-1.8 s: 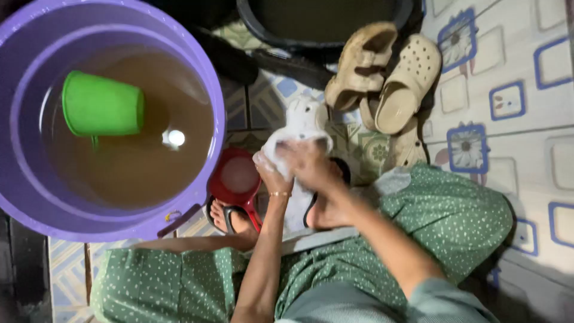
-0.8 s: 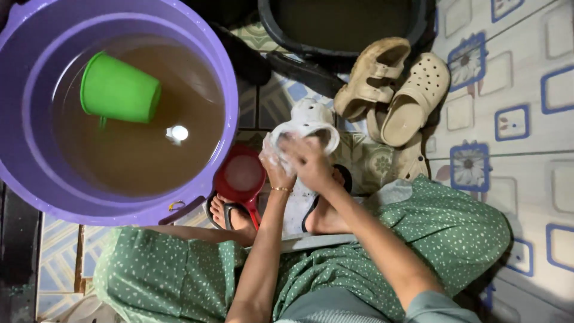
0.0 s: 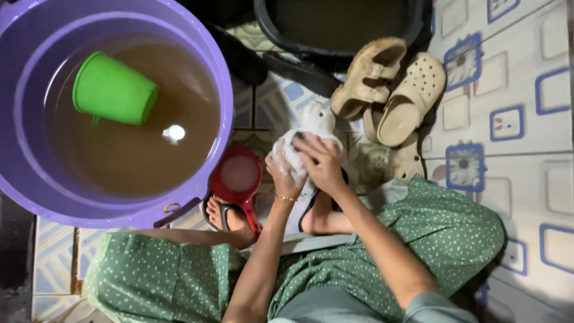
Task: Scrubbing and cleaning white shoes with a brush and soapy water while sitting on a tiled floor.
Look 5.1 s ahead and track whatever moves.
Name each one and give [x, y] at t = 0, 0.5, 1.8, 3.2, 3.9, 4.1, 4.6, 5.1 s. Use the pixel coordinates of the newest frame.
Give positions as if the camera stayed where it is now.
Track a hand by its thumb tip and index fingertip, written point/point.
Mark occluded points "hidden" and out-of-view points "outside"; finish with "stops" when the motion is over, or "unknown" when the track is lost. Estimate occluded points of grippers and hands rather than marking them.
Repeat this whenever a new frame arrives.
white clog shoe: [307, 139] [304, 147] [301, 157] [308, 150] [308, 146] [306, 153] stops
small dark scrub brush: [300, 140] [311, 125] [301, 111] [307, 95] [309, 148] [318, 112] [316, 99] [307, 100]
left hand: [309, 167]/[281, 140] [303, 177]/[283, 151] [305, 189]/[287, 161] [310, 187]/[291, 162] [304, 185]/[291, 164] [310, 190]/[289, 164] [307, 189]/[287, 163] [310, 187]/[290, 159]
right hand: [305, 152]/[303, 139] [311, 132]/[304, 128] [294, 121]/[296, 110] [302, 103]/[300, 94] [305, 158]/[302, 147] [313, 120]/[312, 108] [312, 108]/[312, 98] [304, 113]/[300, 103]

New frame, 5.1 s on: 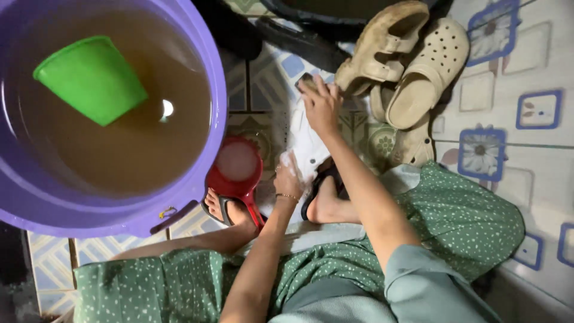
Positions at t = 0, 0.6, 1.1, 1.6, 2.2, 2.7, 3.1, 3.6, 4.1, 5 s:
small dark scrub brush: [306, 84] [304, 100] [297, 121] [291, 137] [313, 79] [320, 82] [323, 94] [322, 98] [324, 86] [306, 80]
right hand: [303, 100]/[297, 88] [305, 113]/[297, 102] [302, 126]/[290, 119] [300, 147]/[291, 144] [310, 94]/[303, 84] [317, 93]/[316, 81] [320, 107]/[317, 95] [319, 116]/[317, 104] [320, 98]/[314, 88] [304, 91]/[298, 82]

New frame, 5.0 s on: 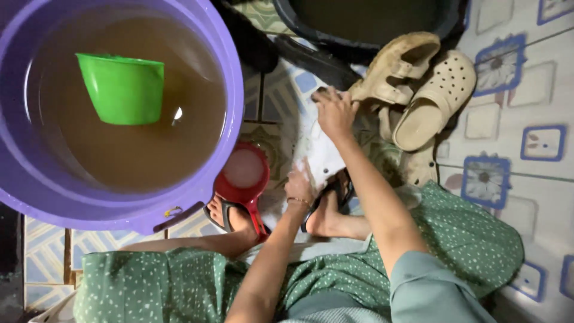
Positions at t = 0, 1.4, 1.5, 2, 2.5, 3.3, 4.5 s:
white clog shoe: [322, 148] [327, 142] [323, 145] [321, 147] [327, 141] [298, 144] [297, 137]
small dark scrub brush: [321, 94] [345, 95] [334, 121] [314, 130] [309, 158] [316, 129] [292, 97]
left hand: [322, 186]/[303, 155] [324, 182]/[301, 152] [320, 184]/[299, 154] [321, 186]/[299, 155] [320, 180]/[305, 171] [202, 108]/[203, 108] [308, 173]/[282, 148]
right hand: [318, 104]/[314, 95] [343, 101]/[344, 90] [332, 132]/[333, 122] [318, 144]/[311, 134] [311, 161]/[306, 154] [312, 133]/[312, 120] [294, 110]/[288, 98]

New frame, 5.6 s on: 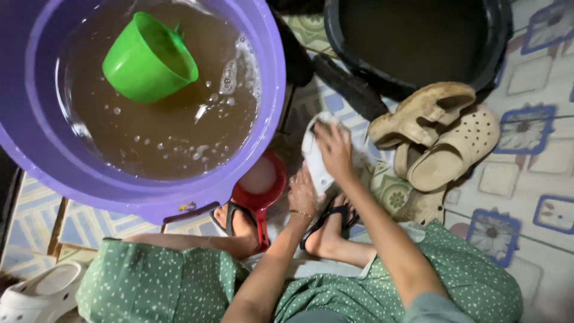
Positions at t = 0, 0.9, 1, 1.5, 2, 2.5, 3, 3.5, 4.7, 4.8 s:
white clog shoe: [320, 154] [333, 155] [334, 155] [328, 152] [330, 155] [329, 158] [331, 163] [328, 165] stops
small dark scrub brush: [318, 128] [319, 141] [319, 143] [320, 150] [322, 143] [337, 136] [343, 123] [372, 131] [351, 123] [341, 123]
left hand: [323, 197]/[302, 163] [333, 195]/[313, 166] [331, 200]/[313, 166] [315, 188]/[311, 167] [327, 197]/[312, 168] [323, 197]/[309, 166] [322, 199]/[311, 165] [307, 187]/[303, 163] [311, 180]/[311, 160] [311, 178]/[311, 159]
right hand: [318, 142]/[316, 129] [250, 195]/[245, 182] [246, 194]/[244, 178] [317, 168]/[315, 149] [320, 155]/[318, 143] [334, 147]/[333, 135] [340, 134]/[342, 121] [365, 138]/[367, 125] [343, 140]/[338, 131] [336, 139]/[331, 131]

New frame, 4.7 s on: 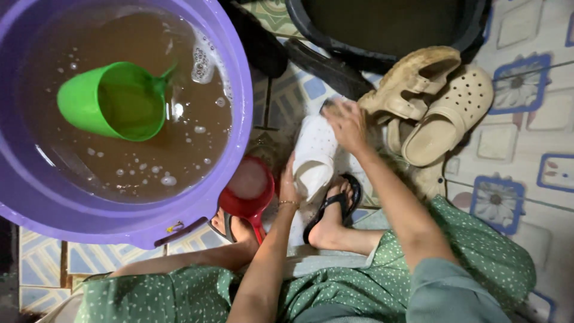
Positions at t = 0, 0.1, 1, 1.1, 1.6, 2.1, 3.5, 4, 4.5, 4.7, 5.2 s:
white clog shoe: [314, 157] [312, 156] [316, 157] [315, 158] [317, 159] [313, 166] [304, 128] [306, 128] [306, 124] [301, 130] [306, 139]
small dark scrub brush: [329, 109] [320, 110] [329, 146] [338, 120] [356, 126] [345, 165] [313, 134] [301, 163] [307, 146] [320, 104] [336, 116]
left hand: [299, 173]/[296, 152] [299, 170]/[296, 152] [296, 179]/[295, 152] [297, 178]/[296, 152] [301, 177]/[295, 155] [315, 150]/[301, 138] [306, 144]/[286, 134] [292, 146]/[286, 135] [300, 150]/[287, 135] [307, 156]/[287, 137] [309, 160]/[287, 144]
right hand: [324, 128]/[317, 119] [317, 127]/[311, 120] [325, 156]/[325, 143] [333, 130]/[333, 117] [349, 127]/[355, 116] [350, 156]/[347, 144] [304, 149]/[304, 131] [298, 169]/[295, 158] [307, 156]/[299, 144] [312, 114]/[315, 95] [329, 120]/[333, 103]

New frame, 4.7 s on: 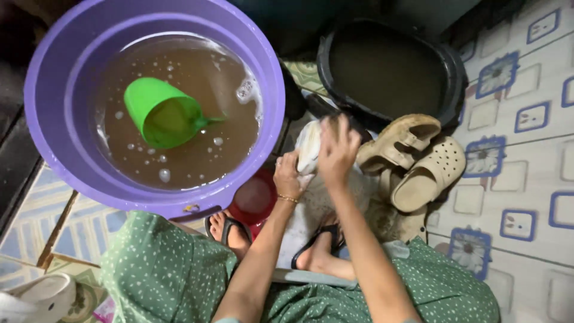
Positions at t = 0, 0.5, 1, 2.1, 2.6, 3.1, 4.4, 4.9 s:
white clog shoe: [311, 148] [314, 157] [324, 170] [332, 187] [330, 179] [327, 174] stops
small dark scrub brush: [333, 126] [343, 138] [346, 159] [260, 194] [289, 185] [322, 175] [312, 184] [305, 181]
left hand: [312, 171]/[299, 151] [313, 175]/[298, 157] [320, 189]/[310, 161] [308, 208]/[302, 191] [318, 209]/[299, 187] [310, 192]/[288, 172] [299, 187]/[291, 175] [297, 189]/[287, 168]
right hand: [325, 132]/[330, 118] [337, 141]/[342, 127] [347, 157]/[345, 146] [263, 198]/[259, 186] [247, 207]/[246, 197] [323, 183]/[327, 171] [308, 194]/[307, 178] [301, 186]/[301, 173]

